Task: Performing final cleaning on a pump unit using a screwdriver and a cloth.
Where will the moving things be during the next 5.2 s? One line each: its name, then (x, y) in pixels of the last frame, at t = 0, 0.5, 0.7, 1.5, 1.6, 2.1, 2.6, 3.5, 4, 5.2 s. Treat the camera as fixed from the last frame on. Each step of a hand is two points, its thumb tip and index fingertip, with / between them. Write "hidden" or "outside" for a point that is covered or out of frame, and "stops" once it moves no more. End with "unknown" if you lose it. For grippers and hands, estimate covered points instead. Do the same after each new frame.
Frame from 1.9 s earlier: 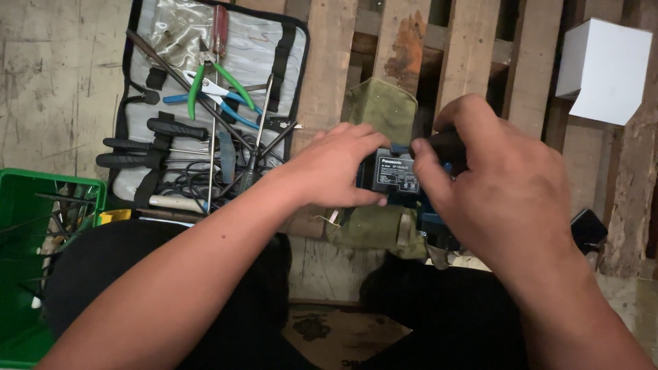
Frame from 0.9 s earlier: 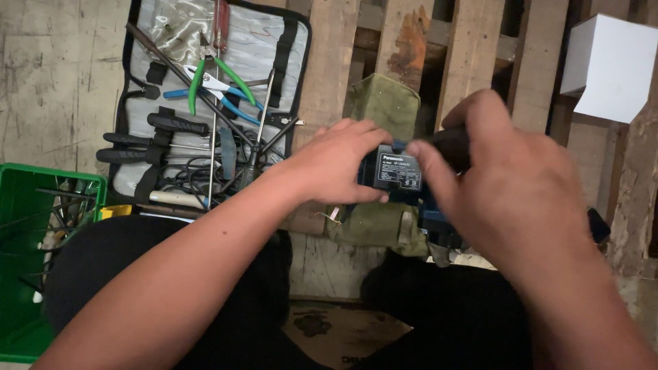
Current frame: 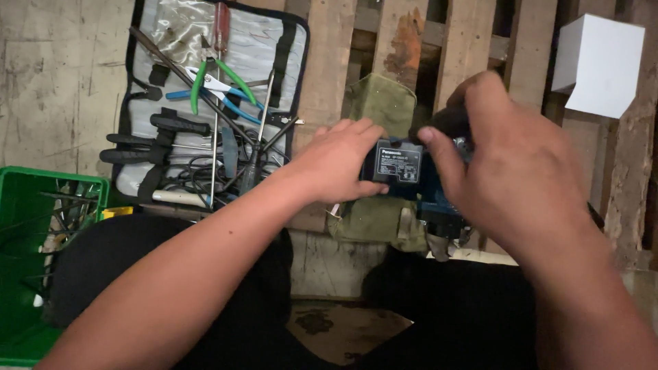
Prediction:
black-handled screwdriver: (444, 123) (472, 126) (546, 123) outside outside outside (524, 289) (411, 243) hidden hidden
blue Panasonic water pump: (414, 173) (414, 173) (414, 173) (421, 175) (424, 177) (427, 196) (416, 204) (418, 179) stops
left hand: (386, 193)/(385, 143) (393, 194)/(391, 129) (390, 190)/(383, 147) (393, 196)/(397, 141) (394, 194)/(403, 142) (400, 189)/(401, 135) (351, 201)/(324, 211) (384, 187)/(389, 131) (385, 187)/(389, 128) (380, 186)/(383, 122)
right hand: (426, 135)/(467, 115) (439, 133)/(482, 108) (537, 114)/(610, 88) outside outside outside (549, 262)/(540, 256) (396, 254)/(408, 230) (374, 237)/(385, 198) (469, 185)/(481, 173)

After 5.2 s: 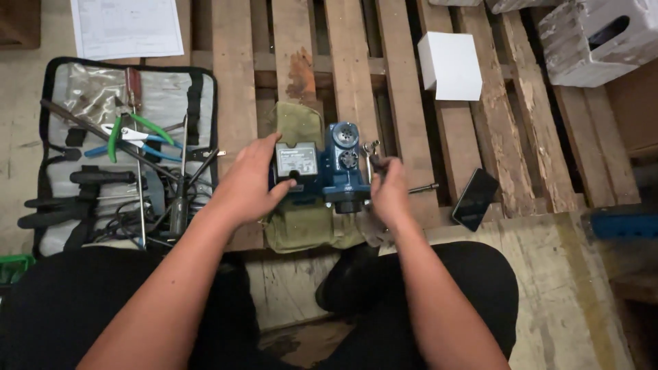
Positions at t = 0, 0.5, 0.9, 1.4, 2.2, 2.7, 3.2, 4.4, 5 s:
grey cleaning cloth: (374, 230) (374, 230) (369, 224) (329, 246) (314, 198) (311, 201) (313, 199) (301, 211) (298, 218)
left hand: (290, 187)/(278, 135) (292, 187)/(280, 132) (292, 189)/(279, 131) (295, 180)/(289, 132) (295, 178)/(294, 141) stops
right hand: (375, 175)/(382, 163) (374, 197)/(363, 175) (383, 220)/(384, 218) (328, 234)/(341, 222) (304, 212)/(327, 182) (304, 221)/(320, 186) (301, 213)/(322, 175) (261, 252)/(291, 218) (302, 210)/(315, 200)

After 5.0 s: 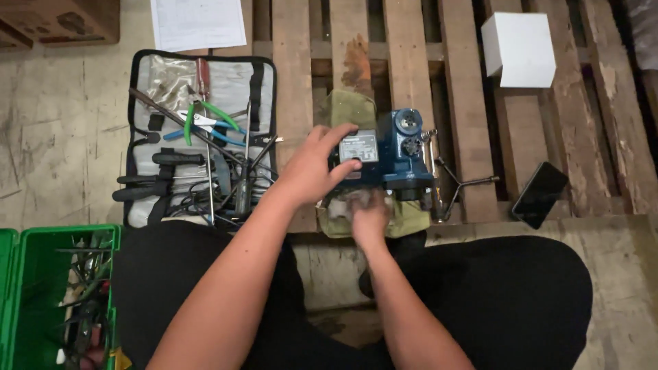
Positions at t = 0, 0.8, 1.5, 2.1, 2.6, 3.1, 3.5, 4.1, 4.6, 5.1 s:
grey cleaning cloth: (350, 203) (353, 188) (342, 180) (355, 229) (344, 206) (333, 201) (334, 192) (332, 200) (335, 204) (343, 207)
pump power plug: (321, 202) (321, 202) (321, 202) (324, 210) (326, 216) (325, 220) (330, 220) (331, 220) (331, 220) (323, 222)
left hand: (355, 167)/(355, 128) (326, 123)/(338, 123) (327, 125)/(336, 129) (322, 180)/(314, 174) (331, 214)/(335, 216) (331, 222)/(332, 223) (334, 223)/(337, 226) (329, 219)/(332, 228) (339, 219)/(344, 230) (331, 217)/(332, 213)
right hand: (353, 196)/(366, 188) (350, 197)/(358, 182) (331, 191)/(337, 179) (356, 225)/(358, 224) (348, 188)/(345, 183) (348, 183)/(340, 181) (338, 172)/(334, 181) (335, 185)/(333, 185) (341, 188)/(338, 200) (352, 188)/(351, 188)

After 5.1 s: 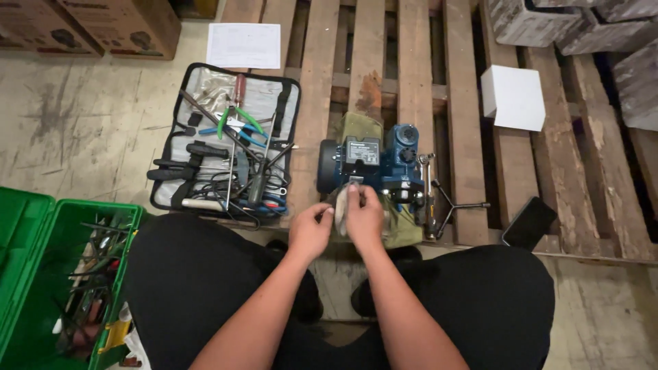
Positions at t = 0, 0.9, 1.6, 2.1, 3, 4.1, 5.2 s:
grey cleaning cloth: (342, 206) (339, 196) (333, 193) (334, 205) (332, 198) (335, 218) (362, 133)
right hand: (352, 188)/(351, 191) (340, 185)/(348, 184) (346, 178)/(340, 184) (334, 205)/(334, 204) (337, 183)/(331, 186) (333, 210)/(335, 214) (319, 176)/(351, 136)

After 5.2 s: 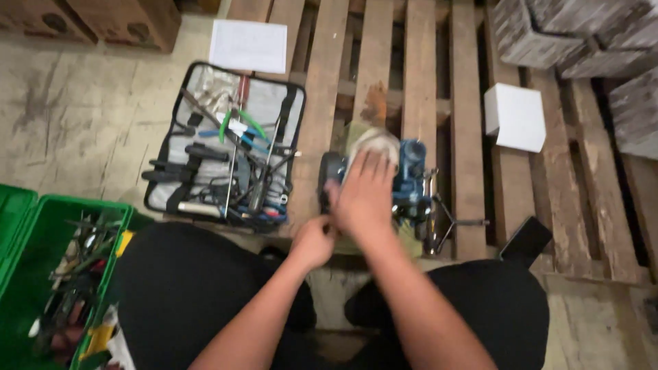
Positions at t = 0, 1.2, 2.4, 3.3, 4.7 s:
blue Panasonic water pump: (399, 183) (399, 183) (441, 175) (443, 169) (369, 179)
grey cleaning cloth: (374, 147) (371, 150) (432, 147) (436, 159) (398, 136)
left hand: (333, 228)/(339, 226) (344, 224)/(341, 234) (412, 238)/(389, 194) (421, 186)/(390, 148) (373, 155)/(376, 136)
right hand: (328, 187)/(364, 149) (346, 146)/(366, 155) (433, 155)/(433, 141) (423, 149)/(414, 157) (376, 173)/(391, 130)

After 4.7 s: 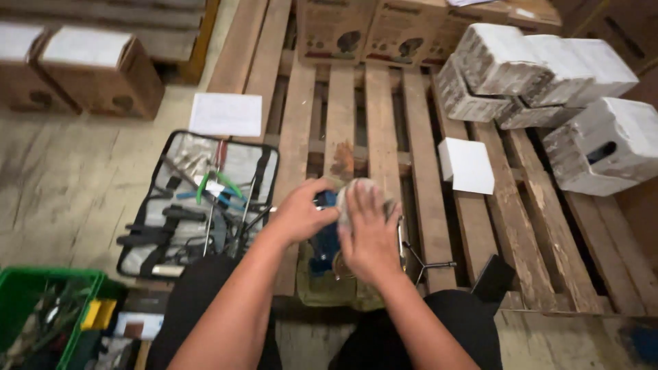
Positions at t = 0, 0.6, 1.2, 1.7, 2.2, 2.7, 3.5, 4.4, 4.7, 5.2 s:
blue Panasonic water pump: (327, 234) (326, 246) (347, 247) (345, 246) (339, 232) (334, 224) (336, 211) stops
grey cleaning cloth: (357, 192) (366, 212) (384, 221) (372, 197) (359, 185) (357, 216) (332, 235) stops
left hand: (335, 210)/(337, 193) (354, 238)/(345, 208) (355, 218)/(350, 201) (338, 194)/(333, 196) (328, 172)/(322, 182) (317, 167)/(305, 182) (331, 263)/(317, 211) (327, 265)/(316, 211) (315, 231)/(318, 217) (329, 262)/(315, 212)
right hand: (340, 226)/(350, 188) (344, 252)/(348, 209) (380, 216)/(392, 202) (364, 189)/(364, 192) (359, 184)/(358, 180) (344, 231)/(344, 225) (338, 246)/(332, 236) (344, 235)/(338, 229) (335, 230)/(335, 230) (334, 240)/(337, 234)

